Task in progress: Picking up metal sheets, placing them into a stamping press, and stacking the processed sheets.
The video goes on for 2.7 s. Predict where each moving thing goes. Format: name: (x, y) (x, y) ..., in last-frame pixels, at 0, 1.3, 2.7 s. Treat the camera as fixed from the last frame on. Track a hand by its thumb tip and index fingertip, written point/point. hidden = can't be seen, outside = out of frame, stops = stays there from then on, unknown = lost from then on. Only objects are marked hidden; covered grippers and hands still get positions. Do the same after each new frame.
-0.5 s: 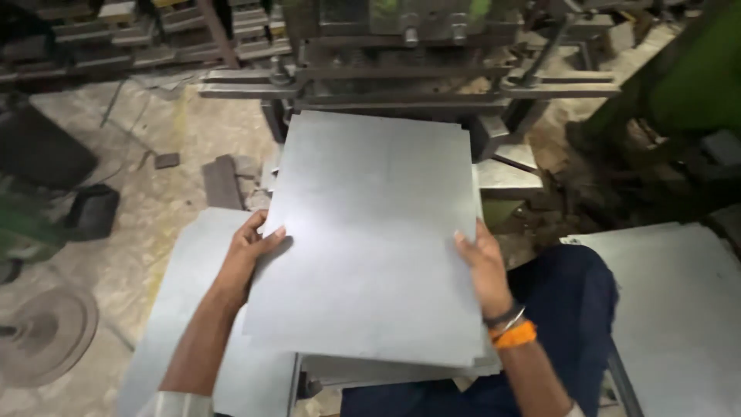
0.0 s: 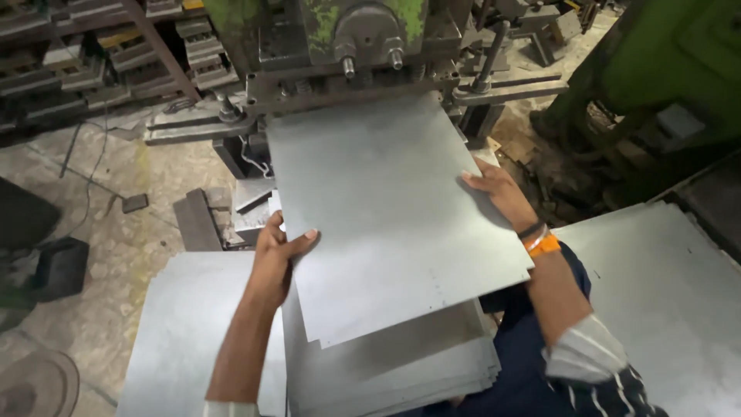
grey metal sheet with notched corners: (382, 214) (374, 173) (186, 378)
left hand: (310, 240)/(296, 218) (305, 173)/(295, 165) (206, 323)/(180, 313)
right hand: (459, 178)/(457, 162) (438, 137)/(439, 128) (301, 302)/(282, 286)

